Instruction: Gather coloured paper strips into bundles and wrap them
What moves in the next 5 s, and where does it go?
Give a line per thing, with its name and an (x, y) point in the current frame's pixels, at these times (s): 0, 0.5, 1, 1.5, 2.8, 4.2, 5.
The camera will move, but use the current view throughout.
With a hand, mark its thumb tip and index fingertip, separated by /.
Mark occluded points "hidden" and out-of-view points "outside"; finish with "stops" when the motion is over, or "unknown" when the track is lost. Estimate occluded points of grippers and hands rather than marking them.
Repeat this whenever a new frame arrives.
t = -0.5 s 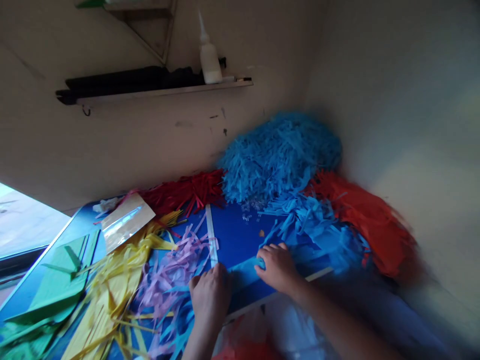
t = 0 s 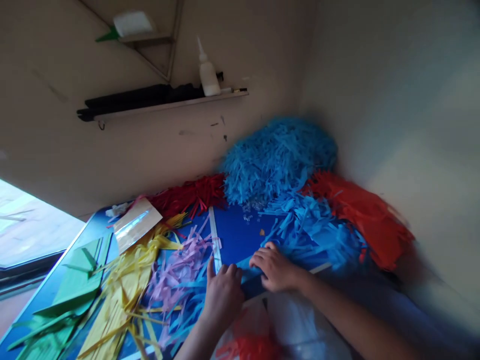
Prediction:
blue fringed tissue paper sheet: (246, 272) (244, 267) (242, 266) (242, 265) (245, 268) (245, 265) (244, 256)
left hand: (237, 287)/(243, 278) (230, 277)/(237, 277) (229, 270)/(230, 278) (229, 271)/(236, 274) (226, 277)/(231, 279) (231, 271)/(236, 274) (238, 264)/(243, 268)
right hand: (264, 277)/(252, 269) (257, 264)/(256, 266) (254, 257)/(256, 258) (251, 263)/(251, 258) (259, 261)/(262, 262) (256, 260)/(258, 261) (248, 258)/(251, 261)

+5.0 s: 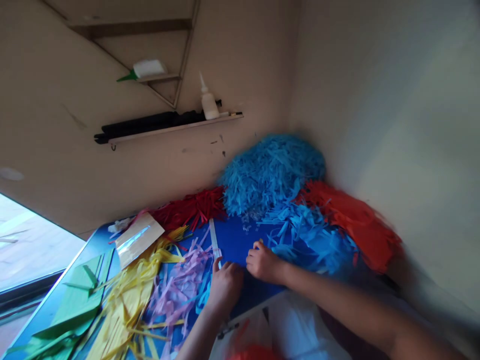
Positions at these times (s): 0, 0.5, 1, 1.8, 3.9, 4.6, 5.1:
blue fringed tissue paper sheet: (245, 266) (260, 328) (258, 320) (267, 334) hidden (240, 314) (247, 325)
left hand: (239, 274)/(244, 279) (249, 320)/(257, 320) (245, 313)/(248, 320) (254, 324)/(259, 326) unknown
right hand: (248, 268)/(252, 272) (259, 323)/(259, 319) (258, 320)/(257, 306) (262, 319)/(266, 330) (257, 236)/(260, 233) (250, 289)/(253, 289) (254, 312)/(257, 307)

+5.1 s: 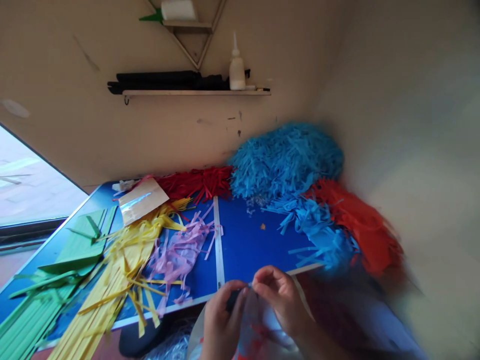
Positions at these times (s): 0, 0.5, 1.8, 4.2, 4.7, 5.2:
blue fringed tissue paper sheet: (245, 294) (245, 295) (246, 302) hidden hidden (283, 310)
thin white ribbon: hidden hidden hidden (365, 285) (442, 291) (310, 297)
left hand: (245, 290)/(245, 290) (246, 292)/(246, 291) (248, 300)/(251, 303) unknown
right hand: (254, 284)/(256, 280) (253, 287)/(253, 288) (261, 302)/(256, 292) (461, 283)/(459, 274) outside (314, 303)/(304, 324)

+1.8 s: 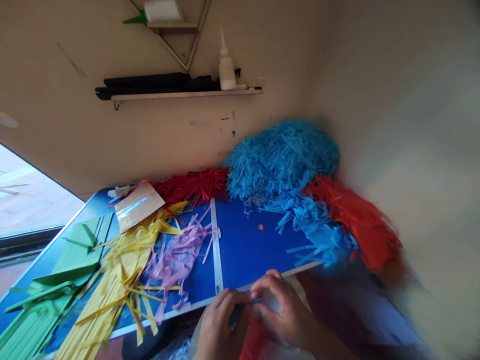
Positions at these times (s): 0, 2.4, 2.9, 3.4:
blue fringed tissue paper sheet: (243, 306) hidden hidden (281, 313)
thin white ribbon: hidden (362, 284) (439, 287) (307, 299)
right hand: (258, 305)/(252, 295) (458, 278)/(456, 269) outside (310, 305)/(301, 326)

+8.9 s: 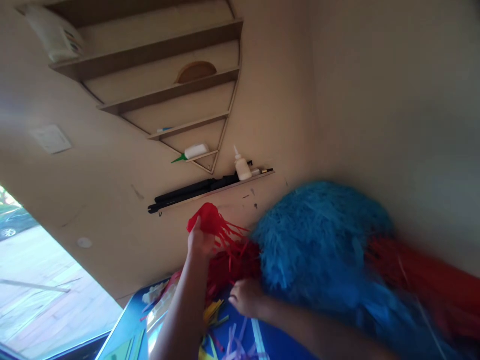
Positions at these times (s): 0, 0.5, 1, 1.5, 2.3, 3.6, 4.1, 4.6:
red fringed tissue paper sheet: (210, 222) (237, 314) (271, 339) outside outside outside outside outside
left hand: (198, 213)/(208, 209) (231, 336)/(242, 313) outside outside outside outside outside outside
right hand: (231, 299)/(231, 298) (268, 284)/(240, 289) (307, 298)/(297, 287) (326, 338)/(320, 332) outside outside outside outside

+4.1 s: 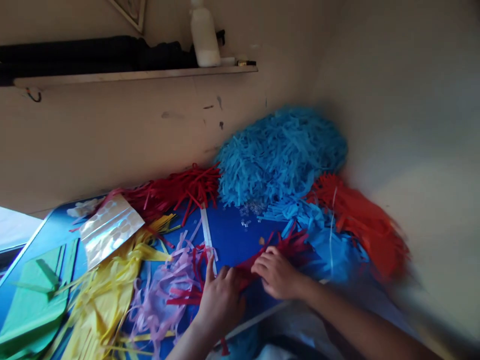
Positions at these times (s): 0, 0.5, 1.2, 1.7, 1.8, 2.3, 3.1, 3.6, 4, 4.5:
left hand: (241, 289)/(244, 280) (232, 284)/(238, 281) (230, 268)/(228, 280) (234, 274)/(239, 275) (239, 276)/(240, 275) (226, 276)/(232, 278) (230, 275)/(235, 276) (227, 272)/(226, 278) (229, 274)/(241, 272) (237, 271)/(240, 270)
right hand: (263, 281)/(252, 275) (259, 268)/(259, 268) (255, 256)/(261, 259) (253, 269)/(255, 268) (251, 266)/(256, 268) (256, 265)/(259, 262) (256, 262)/(259, 265) (257, 257)/(263, 260) (248, 266)/(251, 268) (246, 263)/(250, 264)

